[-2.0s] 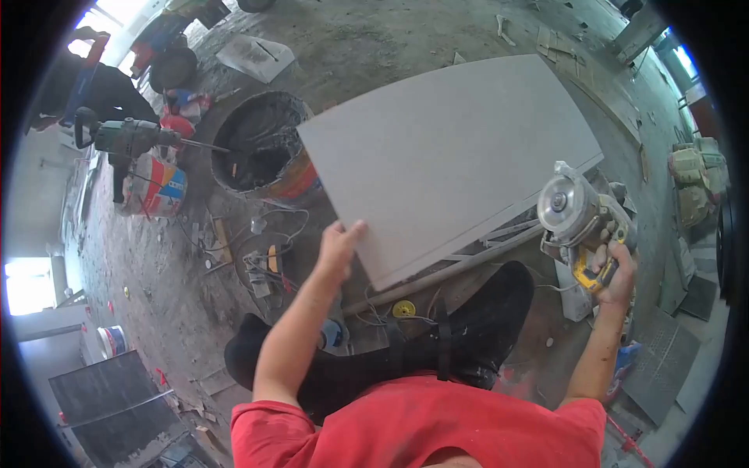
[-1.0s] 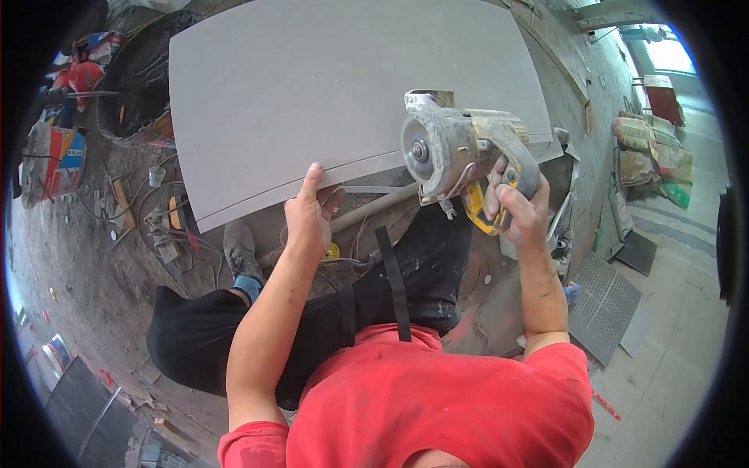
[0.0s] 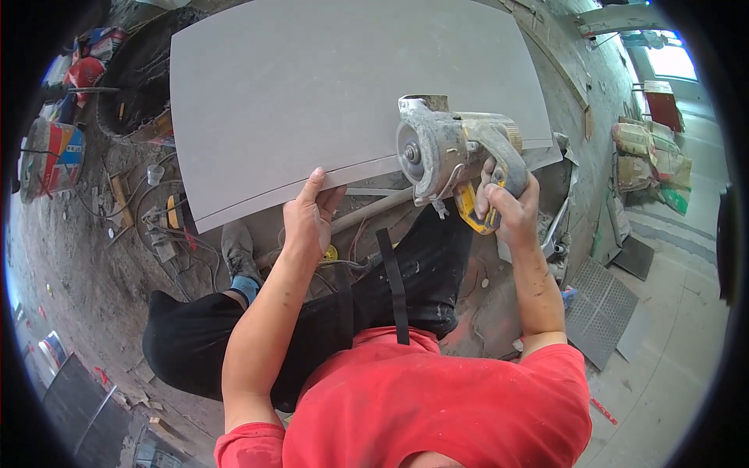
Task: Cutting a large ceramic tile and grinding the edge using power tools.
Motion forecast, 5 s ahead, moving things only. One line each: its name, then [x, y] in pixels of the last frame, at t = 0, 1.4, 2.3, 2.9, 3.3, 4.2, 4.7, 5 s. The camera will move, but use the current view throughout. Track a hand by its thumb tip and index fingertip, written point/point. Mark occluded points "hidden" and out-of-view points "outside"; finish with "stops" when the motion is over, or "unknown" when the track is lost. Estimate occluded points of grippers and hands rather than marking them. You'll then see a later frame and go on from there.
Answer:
narrow tile offcut strip: [307, 188] [307, 189] [301, 181] [299, 169] [300, 171] [303, 176] stops
left hand: [318, 171]/[324, 173] [325, 171]/[331, 174] [318, 161]/[327, 164] [317, 147]/[325, 152] [319, 149]/[327, 153] [325, 155]/[332, 159] stops

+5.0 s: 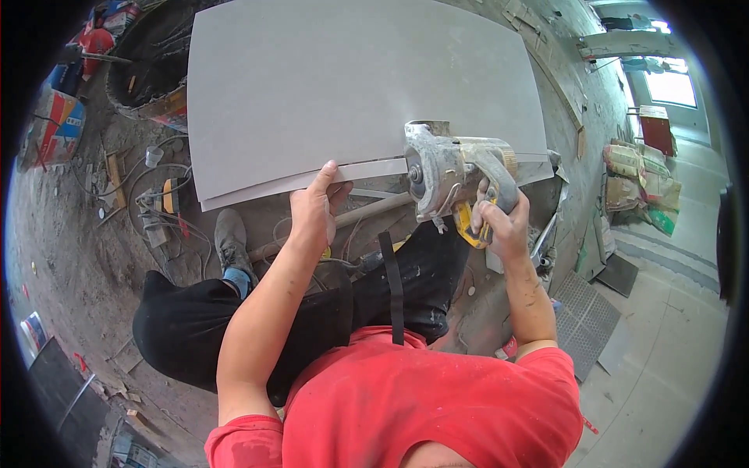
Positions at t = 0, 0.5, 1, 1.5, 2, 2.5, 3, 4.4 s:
yellow handheld tile saw: [460, 175] [460, 174] [460, 177] [460, 180] [525, 197] [517, 205] [476, 112] [476, 111]
large grey ceramic tile: [359, 82] [359, 82] [359, 82] [359, 82] [359, 82] [363, 62] [382, 54] [491, 33]
left hand: [330, 164]/[333, 166] [333, 165]/[334, 169] [334, 170]/[337, 173] [326, 174]/[330, 177] [315, 236]/[317, 243] [209, 66]/[193, 83] [232, 154]/[218, 160] [393, 57]/[383, 30]
right hand: [484, 205]/[479, 188] [485, 203]/[479, 189] [486, 204]/[480, 190] [492, 205]/[487, 188] [563, 216]/[553, 206] [535, 216]/[529, 215] [507, 134]/[504, 144] [481, 115]/[482, 124]

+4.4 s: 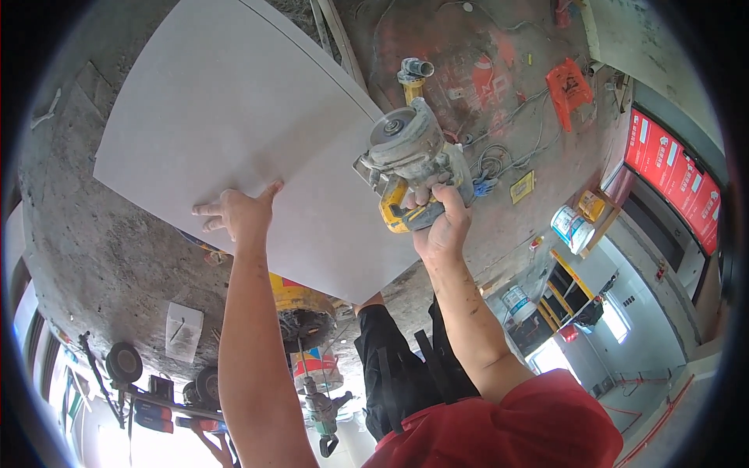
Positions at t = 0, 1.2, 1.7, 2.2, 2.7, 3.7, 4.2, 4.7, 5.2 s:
yellow handheld tile saw: [412, 164] [412, 161] [411, 164] [409, 163] [407, 162] [407, 165] [489, 187] [455, 130] [445, 134]
left hand: [279, 188]/[231, 202] [281, 189]/[236, 204] [279, 191]/[232, 207] [281, 194]/[233, 208] [281, 193]/[236, 206] [283, 194]/[236, 206] [284, 190]/[241, 203] [278, 188]/[232, 198] [282, 179]/[230, 184]
right hand: [437, 189]/[441, 177] [439, 184]/[439, 181] [437, 183]/[438, 177] [437, 180]/[437, 175] [437, 181]/[438, 176] [435, 183]/[436, 176] [538, 202]/[528, 188] [501, 149]/[499, 136] [479, 159]/[476, 148]

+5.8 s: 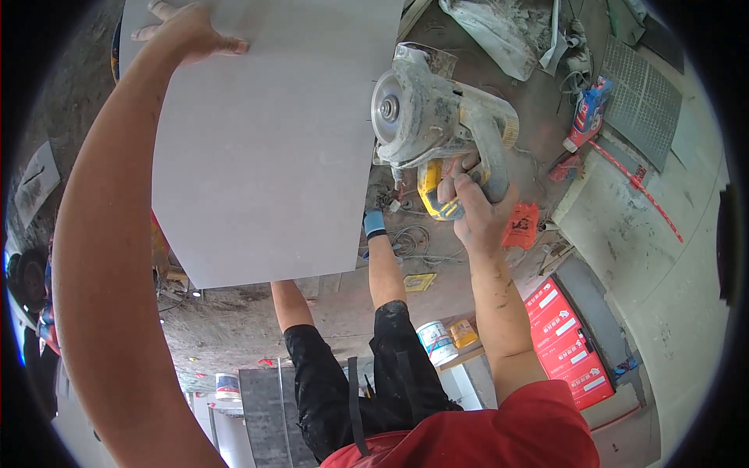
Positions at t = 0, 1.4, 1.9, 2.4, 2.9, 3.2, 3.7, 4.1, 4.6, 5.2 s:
yellow handheld tile saw: [442, 123] [436, 121] [434, 119] [435, 118] [434, 119] [433, 118] [434, 120] [436, 119] [438, 121] [479, 154]
left hand: [230, 53]/[192, 20] [244, 46]/[190, 5] [174, 75]/[215, 4] [242, 49]/[173, 19] [240, 45]/[178, 10] [234, 45]/[183, 14] unknown
right hand: [457, 178]/[463, 165] [460, 170]/[468, 155] [459, 168]/[465, 154] [461, 166]/[468, 153] [461, 169]/[466, 155] [460, 167]/[466, 155] [460, 171]/[465, 157] [462, 171]/[466, 156] [465, 172]/[468, 158] [527, 205]/[529, 172]

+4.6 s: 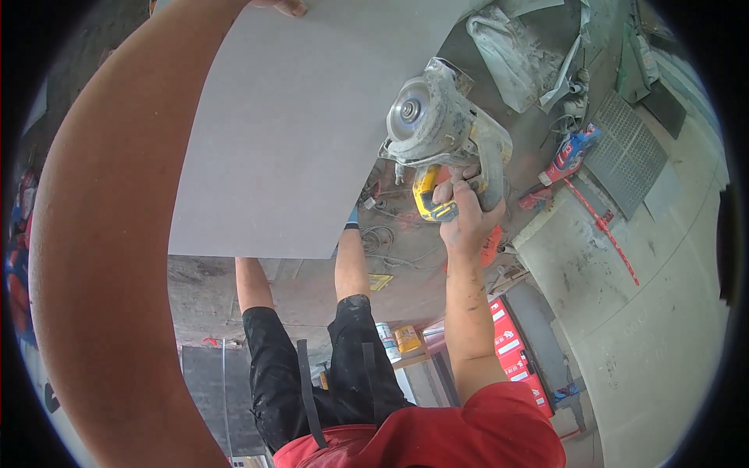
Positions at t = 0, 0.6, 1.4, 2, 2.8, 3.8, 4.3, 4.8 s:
yellow handheld tile saw: [446, 135] [475, 170] [487, 173] [461, 138] [464, 134] stops
left hand: [269, 18]/outside [303, 16]/outside [288, 18]/outside [291, 21]/outside [300, 21]/outside stops
right hand: [459, 183]/[464, 172] [506, 221]/[513, 194] [534, 183]/[506, 174] [509, 152]/[491, 141] [510, 144]/[492, 134] unknown

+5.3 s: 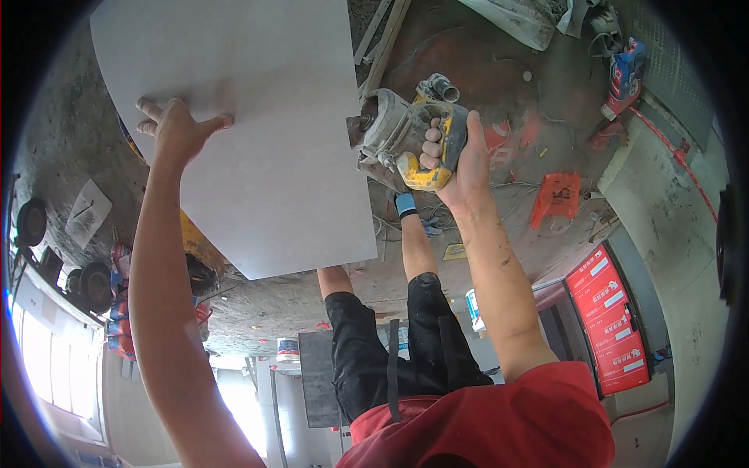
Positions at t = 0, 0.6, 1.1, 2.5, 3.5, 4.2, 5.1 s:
yellow handheld tile saw: [410, 138] [410, 139] [412, 137] [483, 219] [459, 237] [464, 309] [449, 165]
large grey ceramic tile: [252, 122] [252, 122] [252, 122] [242, 97] [240, 107] stops
left hand: [228, 122]/[177, 113] [230, 122]/[177, 112] [226, 127]/[173, 118] [269, 261]/[293, 239] [439, 291]/[422, 265] [454, 343]/[433, 301] [442, 206]/[420, 188]
right hand: [475, 116]/[438, 122] [474, 115]/[439, 123] [470, 134]/[442, 132] [550, 229]/[521, 223] [519, 264]/[504, 261] [509, 328]/[494, 303] [476, 166]/[464, 158]

